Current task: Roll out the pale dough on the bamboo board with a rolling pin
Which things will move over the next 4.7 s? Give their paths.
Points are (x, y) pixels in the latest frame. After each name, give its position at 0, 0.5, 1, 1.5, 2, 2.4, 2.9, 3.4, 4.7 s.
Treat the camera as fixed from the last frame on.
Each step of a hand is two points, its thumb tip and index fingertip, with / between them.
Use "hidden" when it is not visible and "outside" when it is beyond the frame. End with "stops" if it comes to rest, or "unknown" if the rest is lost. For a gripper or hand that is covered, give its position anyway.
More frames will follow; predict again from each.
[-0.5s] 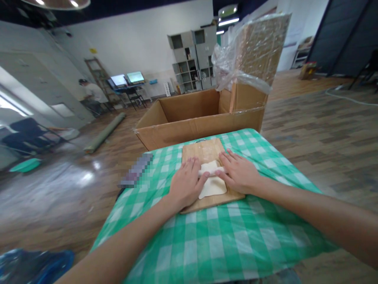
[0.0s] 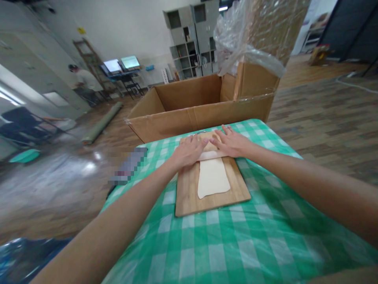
pale wooden rolling pin: (210, 155) (210, 155) (212, 176) (208, 183) (254, 118) (233, 125) (234, 127) (222, 141) (210, 161)
pale dough sheet: (213, 175) (212, 174) (212, 178) (211, 177) (212, 179) (210, 173) (212, 168) (211, 165) (212, 169)
right hand: (211, 143)/(212, 135) (210, 143)/(215, 133) (218, 189)/(221, 160) (236, 189)/(231, 187) (268, 138)/(265, 141) (247, 139)/(244, 143) (248, 142)/(247, 143) (239, 156)/(237, 154) (218, 155)/(223, 141)

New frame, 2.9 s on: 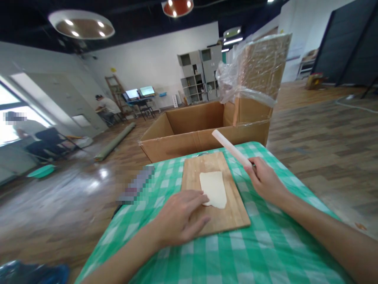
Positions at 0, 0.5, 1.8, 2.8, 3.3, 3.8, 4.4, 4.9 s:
pale wooden rolling pin: (234, 151) (223, 163) (212, 182) (211, 173) (209, 167) (210, 170) (210, 173) (208, 170)
left hand: (208, 212)/(212, 200) (225, 243)/(225, 203) (206, 173)/(204, 163) (203, 164)/(204, 161) (201, 160)/(201, 158) (202, 165)/(201, 162) (201, 167)/(197, 160) (199, 166)/(198, 162)
right hand: (246, 165)/(246, 165) (239, 179)/(238, 176) (219, 176)/(225, 163) (216, 167)/(221, 167) (215, 162)/(213, 160) (214, 164)/(216, 157) (215, 168)/(217, 155) (212, 165)/(212, 161)

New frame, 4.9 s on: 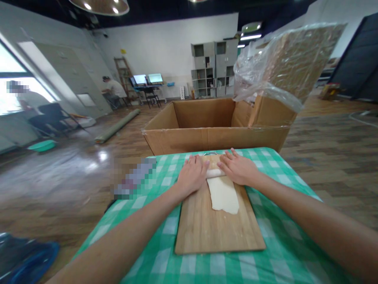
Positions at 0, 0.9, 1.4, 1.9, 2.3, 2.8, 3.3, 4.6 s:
pale wooden rolling pin: (215, 173) (217, 174) (217, 167) (218, 177) (217, 170) (217, 170) (220, 170) (222, 168)
left hand: (206, 167)/(205, 161) (212, 163)/(206, 155) (213, 156)/(212, 152) (209, 178)/(205, 163) (209, 163)/(207, 160) (209, 164)/(207, 158) (216, 160)/(212, 156) (217, 159)/(212, 154)
right hand: (221, 168)/(220, 163) (223, 171)/(229, 158) (224, 163)/(223, 160) (228, 178)/(227, 162) (224, 163)/(225, 159) (225, 164)/(227, 156) (228, 169)/(233, 160) (229, 165)/(228, 160)

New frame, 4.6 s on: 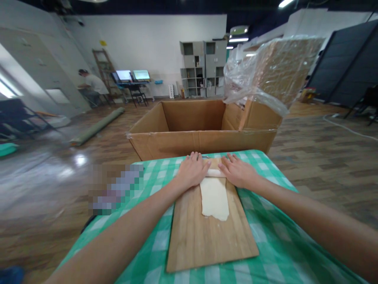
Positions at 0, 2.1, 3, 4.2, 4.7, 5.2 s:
left hand: (210, 164)/(203, 158) (204, 167)/(200, 162) (218, 159)/(212, 155) (210, 165)/(204, 160) (209, 178)/(201, 167) (206, 164)/(203, 159)
right hand: (221, 169)/(220, 164) (212, 166)/(213, 160) (229, 172)/(225, 168) (222, 169)/(222, 160) (220, 174)/(221, 161) unknown

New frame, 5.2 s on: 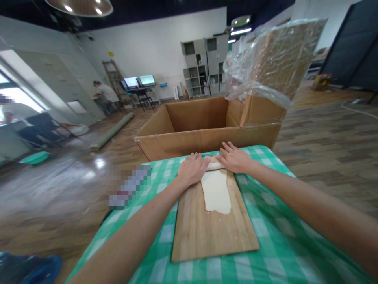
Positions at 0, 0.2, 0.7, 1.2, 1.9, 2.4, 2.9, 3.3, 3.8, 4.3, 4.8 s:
pale wooden rolling pin: (214, 166) (215, 170) (215, 174) (214, 169) (238, 144) (234, 150) (207, 196) (207, 188) (209, 192) (207, 186) (208, 191)
pale dough sheet: (216, 190) (216, 190) (217, 192) (216, 190) (215, 188) (211, 198) (207, 208) (209, 205) stops
left hand: (209, 162)/(206, 157) (209, 169)/(204, 162) (213, 184)/(205, 165) (201, 168)/(199, 154) (215, 183)/(204, 176) (205, 200)/(193, 206) (191, 187)/(193, 176) (202, 174)/(205, 168) (201, 184)/(200, 174) (200, 179)/(201, 173) (200, 187)/(196, 175)

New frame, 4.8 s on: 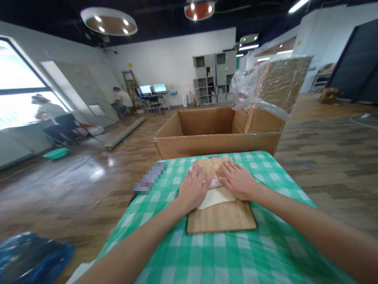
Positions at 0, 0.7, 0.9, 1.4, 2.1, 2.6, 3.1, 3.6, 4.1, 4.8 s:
pale wooden rolling pin: (215, 184) (212, 177) (212, 177) (210, 175) (209, 180) (212, 180) (218, 179) (221, 178) (219, 178) (219, 183)
left hand: (209, 180)/(205, 171) (202, 169)/(202, 166) (203, 169)/(203, 166) (201, 165)/(202, 162) (199, 177)/(201, 169) (206, 176)/(203, 166) (216, 171)/(215, 166) (214, 173)/(211, 165) (213, 173)/(209, 170) (217, 190)/(208, 173)
right hand: (220, 179)/(220, 167) (216, 171)/(215, 167) (218, 172)/(217, 169) (216, 170)/(215, 167) (212, 175)/(213, 167) (215, 182)/(218, 169) (224, 179)/(224, 172) (227, 174)/(225, 169) (221, 171)/(221, 166) (226, 187)/(227, 170)

